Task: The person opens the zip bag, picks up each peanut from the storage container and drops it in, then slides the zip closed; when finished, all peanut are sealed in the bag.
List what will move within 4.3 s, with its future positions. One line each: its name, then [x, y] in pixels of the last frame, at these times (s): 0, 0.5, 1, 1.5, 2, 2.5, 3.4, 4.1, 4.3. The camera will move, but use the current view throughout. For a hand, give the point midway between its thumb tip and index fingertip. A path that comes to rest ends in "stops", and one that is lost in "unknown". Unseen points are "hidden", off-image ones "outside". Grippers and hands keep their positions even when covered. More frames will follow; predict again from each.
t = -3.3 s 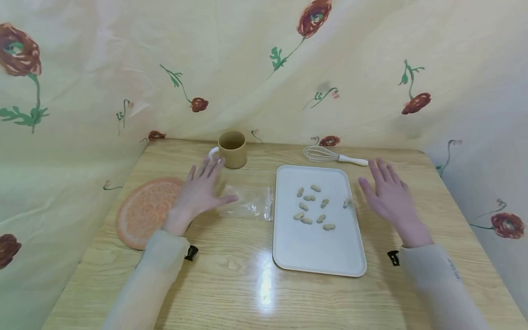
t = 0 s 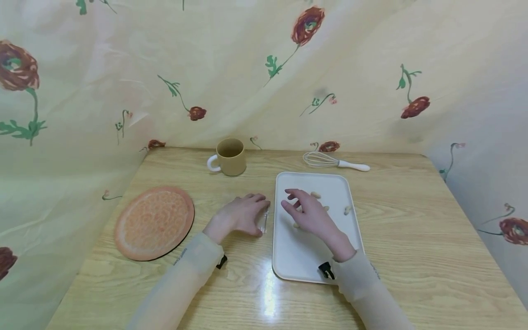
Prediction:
clear plastic zip bag: [262, 218] [265, 212] [270, 210] [271, 210] [269, 216] [267, 220] [258, 221] [253, 222] [251, 222]
left hand: [275, 218] [281, 210] [289, 207] [291, 208] [291, 211] [283, 201] [279, 212] [275, 218] [273, 218]
right hand: [292, 197] [291, 199] [289, 203] [290, 206] [290, 210] [287, 211] [280, 217] [275, 221] [273, 221]

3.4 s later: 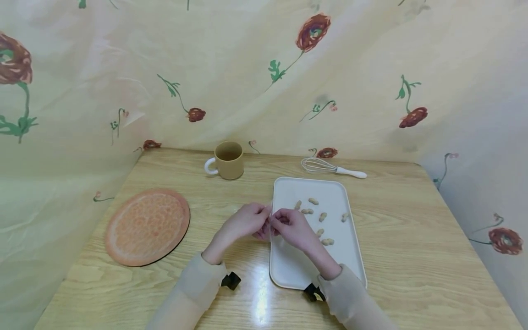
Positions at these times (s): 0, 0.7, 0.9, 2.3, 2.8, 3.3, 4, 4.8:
left hand: [279, 217] [274, 223] [272, 223] [271, 216] [261, 221] [254, 224] [260, 214] [274, 224]

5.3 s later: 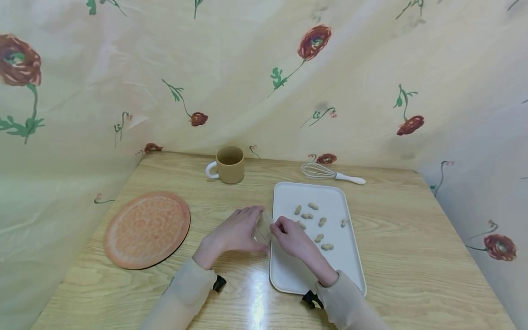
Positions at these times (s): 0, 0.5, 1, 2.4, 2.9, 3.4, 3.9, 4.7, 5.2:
peanut in shell: [343, 223] [343, 223] hidden [345, 222] [336, 216] [299, 213] [269, 223] [261, 228] [261, 229]
right hand: [281, 230] [279, 231] [311, 211] [351, 223] [339, 217] [307, 215] [276, 225] [270, 231] [271, 231]

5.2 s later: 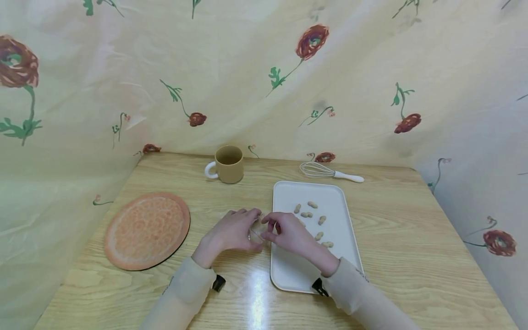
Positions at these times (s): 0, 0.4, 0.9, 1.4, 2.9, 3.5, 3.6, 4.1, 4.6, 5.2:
peanut in shell: [313, 204] [313, 204] [313, 204] [313, 204] [314, 203] [305, 208] [301, 208] [287, 216] [270, 227] [264, 230]
right hand: [271, 230] [279, 225] [309, 204] [323, 202] [325, 204] [316, 211] [313, 212] [296, 220] [280, 229] [274, 231]

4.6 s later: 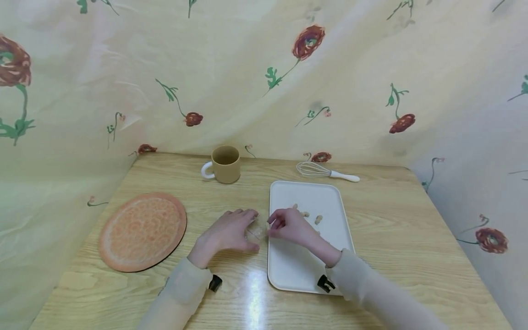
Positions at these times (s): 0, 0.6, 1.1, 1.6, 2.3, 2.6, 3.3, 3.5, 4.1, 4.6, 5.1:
peanut in shell: [318, 219] [318, 219] [318, 219] [318, 219] [318, 219] [318, 220] [317, 219] [316, 219] [306, 219] [279, 226] [260, 233]
right hand: [277, 229] [271, 231] [276, 226] [302, 214] [330, 213] [328, 217] [328, 219] [328, 219] [317, 219] [291, 227] [273, 231]

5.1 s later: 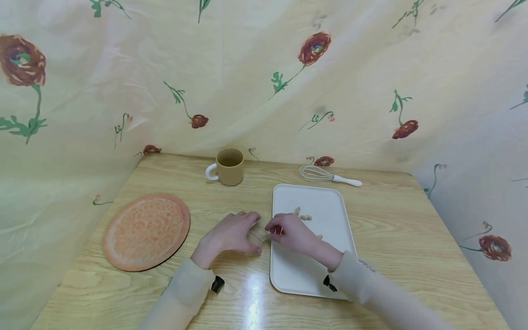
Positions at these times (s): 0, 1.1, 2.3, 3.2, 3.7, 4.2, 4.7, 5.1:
peanut in shell: [306, 217] [306, 217] [306, 217] [305, 218] [297, 216] [274, 225] [259, 234] [258, 234]
right hand: [276, 233] [276, 234] [318, 218] [318, 218] [309, 219] [286, 228] [271, 236] [270, 237]

